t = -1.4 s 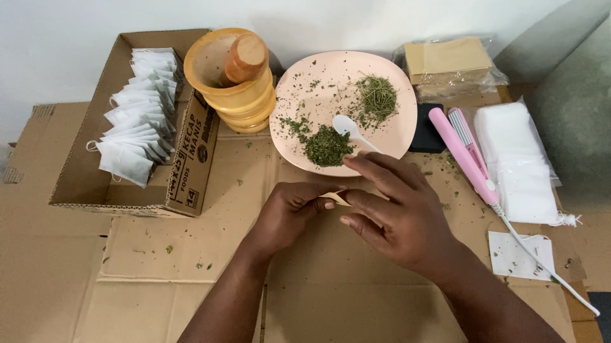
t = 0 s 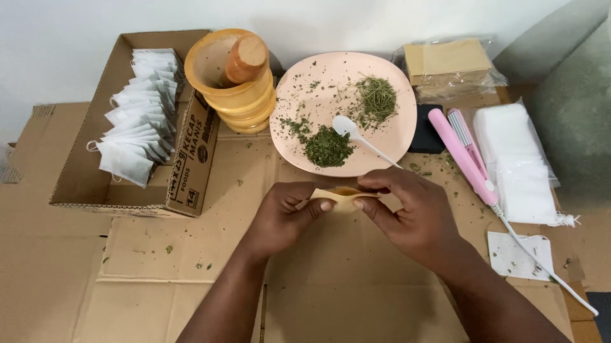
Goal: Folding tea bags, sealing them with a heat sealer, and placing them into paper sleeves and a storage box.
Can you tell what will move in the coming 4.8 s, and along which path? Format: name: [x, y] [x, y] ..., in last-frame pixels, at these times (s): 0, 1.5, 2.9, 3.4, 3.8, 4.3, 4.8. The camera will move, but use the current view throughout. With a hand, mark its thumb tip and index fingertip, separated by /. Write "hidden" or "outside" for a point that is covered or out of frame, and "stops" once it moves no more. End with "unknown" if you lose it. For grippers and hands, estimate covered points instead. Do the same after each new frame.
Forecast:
brown kraft paper sleeve: [342, 199] [341, 200] [336, 211] [337, 207] [323, 202] stops
pink heat sealer: [466, 157] [466, 157] [466, 157] [466, 157] [466, 157] [468, 155] [391, 175]
left hand: [333, 200]/[347, 192] [342, 189]/[341, 185] [324, 176]/[332, 181] [324, 176]/[330, 181] [309, 176]/[312, 182] [308, 176]/[294, 191] [313, 177]/[305, 193]
right hand: [357, 202]/[363, 181] [360, 182]/[368, 188] [355, 183]/[360, 191] [357, 181]/[363, 191] [407, 153]/[409, 149] [456, 173]/[469, 167] [396, 198]/[389, 171]

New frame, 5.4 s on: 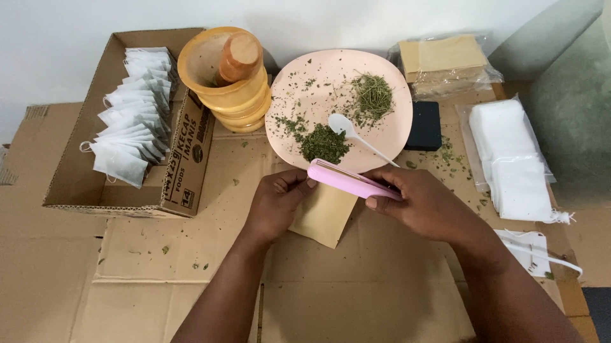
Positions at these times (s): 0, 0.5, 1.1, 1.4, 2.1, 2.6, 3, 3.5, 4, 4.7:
left hand: [315, 175]/[321, 184] [315, 177]/[321, 183] [317, 176]/[322, 181] [314, 175]/[317, 174] [311, 174]/[315, 170] [314, 176]/[319, 172] [317, 177]/[321, 173] [326, 180]/[327, 172] [335, 200]/[334, 187] [334, 201]/[333, 189]
right hand: [367, 198]/[364, 178] [367, 199]/[362, 181] [367, 199]/[361, 184] [367, 200]/[361, 186] [367, 203]/[360, 187] [365, 201]/[362, 195] [360, 194]/[360, 195] [365, 190]/[362, 191] [373, 183]/[367, 179] [372, 184]/[367, 179]

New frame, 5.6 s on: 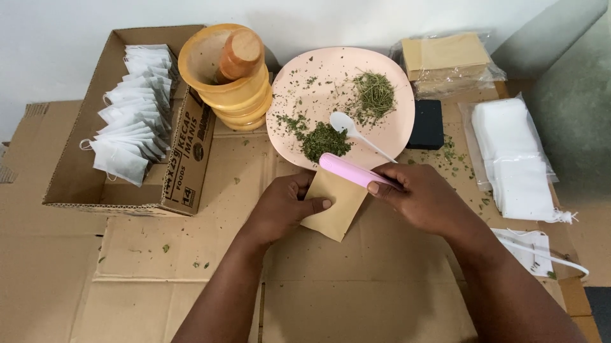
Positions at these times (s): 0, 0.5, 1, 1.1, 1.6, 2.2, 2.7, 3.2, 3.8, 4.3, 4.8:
pink heat sealer: [368, 178] [368, 178] [368, 178] [368, 178] [368, 178] [367, 178] [367, 178] [368, 178] [368, 178] [459, 118] [457, 139]
right hand: [374, 183]/[369, 177] [375, 184]/[369, 176] [374, 183]/[369, 177] [374, 182]/[370, 177] [375, 181]/[369, 176] [375, 183]/[369, 178] [374, 184]/[370, 178] [376, 182]/[369, 176] [373, 184]/[369, 177] [458, 128]/[461, 128] [450, 144]/[468, 128]

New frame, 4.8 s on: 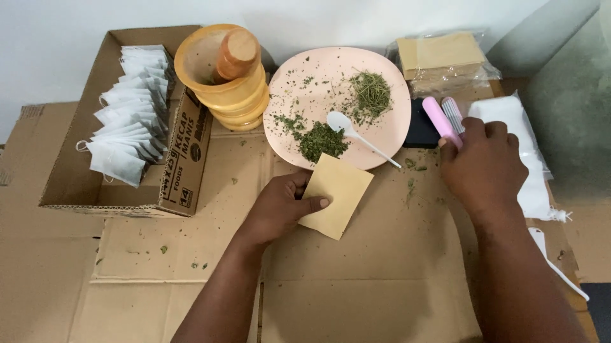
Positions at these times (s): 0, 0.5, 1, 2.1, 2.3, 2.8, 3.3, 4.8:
brown kraft paper sleeve: [335, 196] [294, 171] [108, 77] [180, 42] [176, 39] hidden hidden hidden
left hand: [330, 199]/[336, 178] [294, 174]/[290, 157] [103, 85]/[103, 99] [175, 71]/[161, 61] [180, 66]/[168, 68] [182, 61]/[176, 66] [182, 50]/[199, 58] [184, 45]/[182, 65]
right hand: [448, 143]/[466, 126] [347, 206]/[344, 198] [337, 200]/[339, 197] [342, 205]/[340, 199] [339, 203]/[337, 197] stops

